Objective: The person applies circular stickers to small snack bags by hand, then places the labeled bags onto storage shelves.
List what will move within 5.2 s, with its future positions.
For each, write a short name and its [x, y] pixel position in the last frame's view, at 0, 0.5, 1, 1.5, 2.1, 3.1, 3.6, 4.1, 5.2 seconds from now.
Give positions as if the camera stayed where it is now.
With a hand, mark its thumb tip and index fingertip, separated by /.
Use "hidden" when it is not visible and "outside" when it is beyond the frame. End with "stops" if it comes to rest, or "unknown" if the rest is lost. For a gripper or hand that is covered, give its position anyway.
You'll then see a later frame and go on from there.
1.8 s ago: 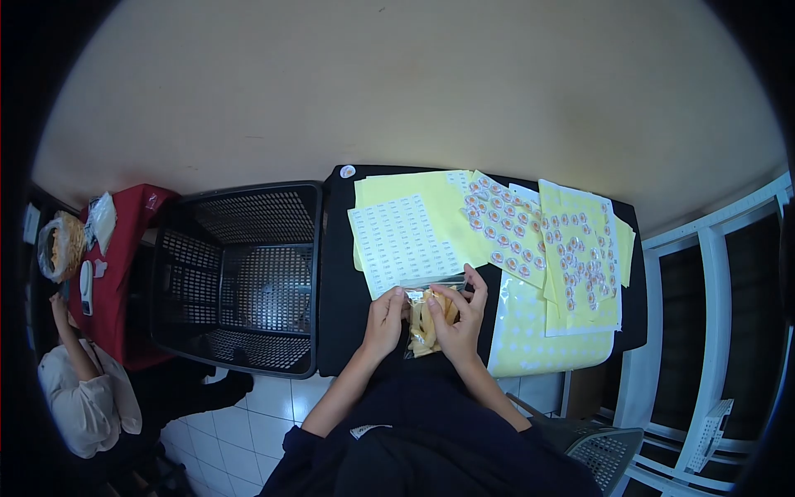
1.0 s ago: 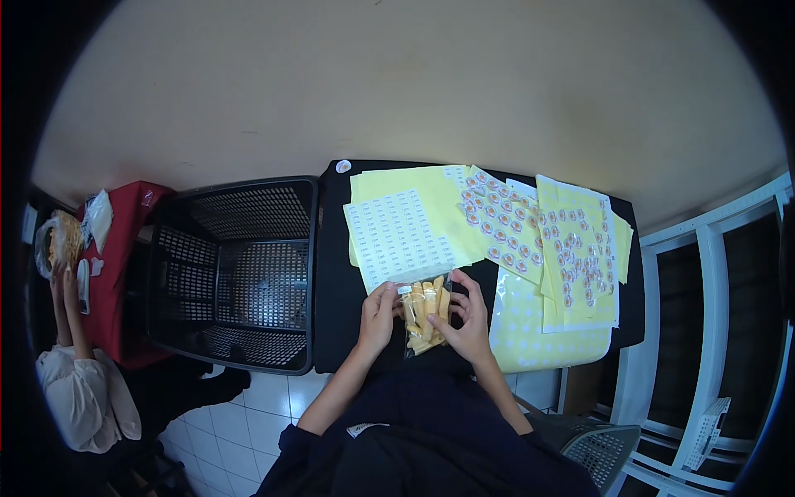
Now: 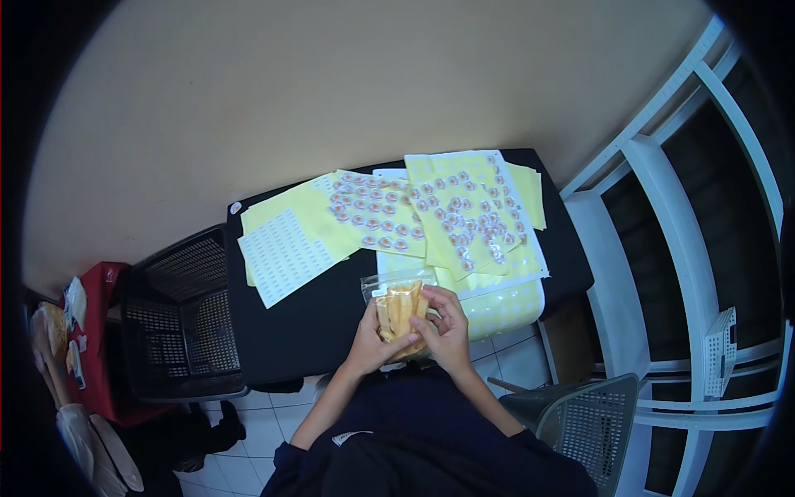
clear bag of yellow snack sticks: [400, 314] [378, 307] [369, 303] [445, 248] [432, 247] stops
left hand: [412, 335]/[397, 296] [392, 318]/[375, 294] [384, 312]/[366, 290] [433, 240]/[450, 239] [422, 241]/[439, 234] [425, 239]/[443, 235] [422, 236]/[441, 235] stops
right hand: [412, 321]/[422, 294] [473, 267]/[480, 258] [469, 266]/[473, 263] [471, 265]/[475, 261] [467, 243]/[473, 240] [465, 242]/[467, 241] [465, 244]/[469, 241] [470, 240]/[472, 235] [462, 238]/[465, 241]

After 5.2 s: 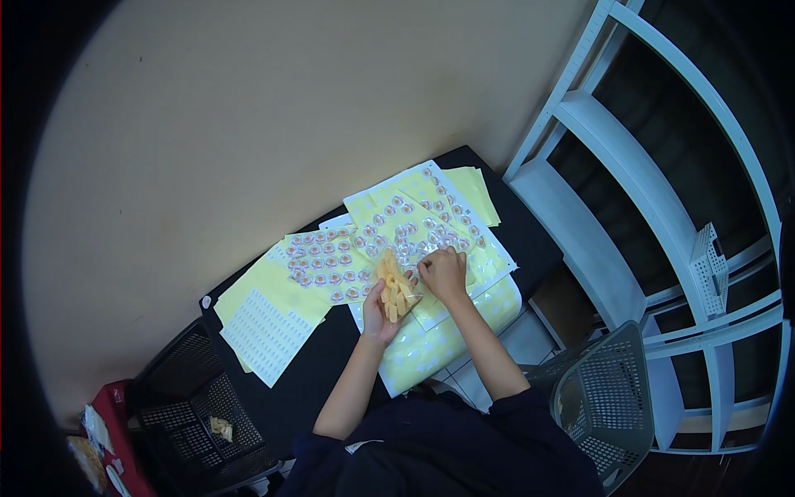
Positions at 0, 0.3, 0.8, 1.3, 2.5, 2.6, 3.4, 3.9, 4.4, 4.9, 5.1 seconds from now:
clear bag of yellow snack sticks: [394, 285] [394, 284] [412, 283] [414, 299] [420, 298] [418, 298] [517, 403] [595, 471] outside outside outside
round pink and white sticker: [422, 265] [430, 259] [452, 240] [420, 305] [429, 320] [429, 319] [513, 415] [587, 478] outside outside outside
large gray-green perforated basket: [596, 400] [596, 400] [596, 400] [596, 400] [596, 400] [596, 400] [596, 400] [596, 400] [596, 400] [603, 429] [604, 429]
left hand: [380, 280]/[395, 267] [381, 280]/[394, 266] [413, 281]/[409, 270] unknown
right hand: [421, 265]/[425, 265] [428, 258]/[433, 260] [446, 247]/[446, 248] [440, 320]/[433, 308] [413, 351]/[439, 302] [409, 350]/[439, 302] [509, 429]/[551, 410] [583, 486]/[587, 477] outside outside outside

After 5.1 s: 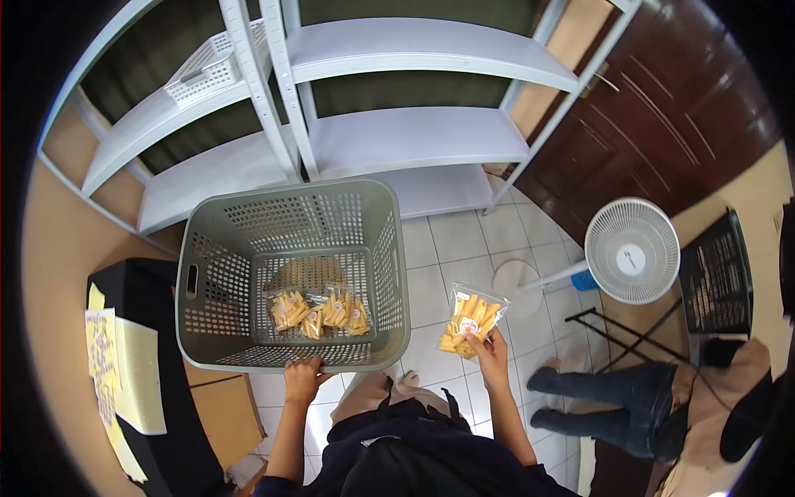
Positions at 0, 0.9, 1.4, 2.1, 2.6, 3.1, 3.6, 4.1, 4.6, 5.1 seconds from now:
clear bag of yellow snack sticks: [472, 322] [369, 37] [307, 35] stops
round pink and white sticker: [468, 327] [374, 35] hidden hidden hidden hidden hidden hidden hidden hidden
large gray-green perforated basket: [296, 276] [273, 274] [277, 270] [280, 278] stops
clear bag of yellow snack sticks: [337, 308] [337, 308] [337, 308] [337, 308] [337, 308] [318, 262] [303, 262] [278, 102] [306, 31] [298, 53]
clear bag of yellow snack sticks: [288, 309] [288, 309] [288, 309] [288, 309] [288, 309] [293, 309] [291, 300] [246, 243] [308, 179] [313, 174]
left hand: [332, 375]/[319, 367] [362, 247]/[347, 255] [364, 212]/[349, 223] [310, 274]/[307, 291] [306, 314]/[306, 328] [307, 305]/[308, 327] [304, 297]/[301, 309] [258, 257]/[249, 257] [313, 199]/[300, 201] [317, 194]/[304, 198]
right hand: [469, 335]/[475, 321] [377, 39]/[398, 31] [306, 28]/[313, 32] outside [303, 243]/[295, 234] [316, 260]/[319, 245] [302, 263]/[301, 255] [295, 107]/[286, 91] [309, 35]/[321, 34] [299, 49]/[308, 45]

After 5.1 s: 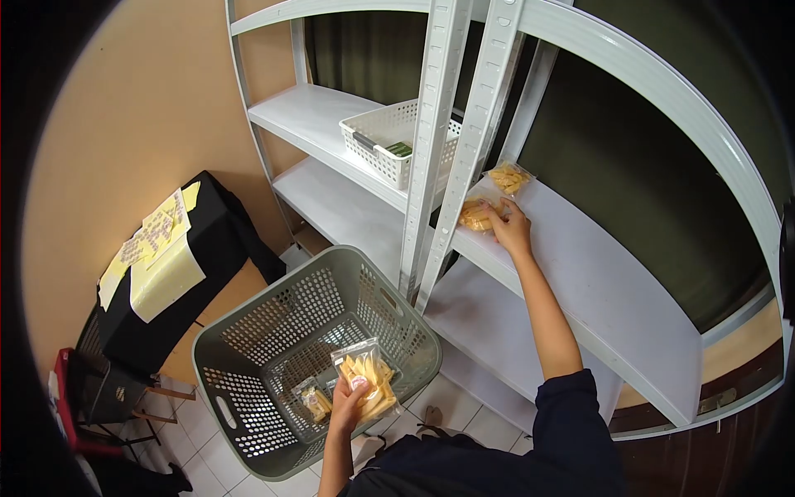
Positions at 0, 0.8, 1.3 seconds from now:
clear bag of yellow snack sticks: [366, 379] [429, 316] [548, 207]
left hand: [366, 383]/[359, 367] [451, 349]/[406, 301] [413, 377]/[383, 343]
right hand: [484, 207]/[501, 203] [436, 326]/[459, 268] [551, 195]/[575, 196]

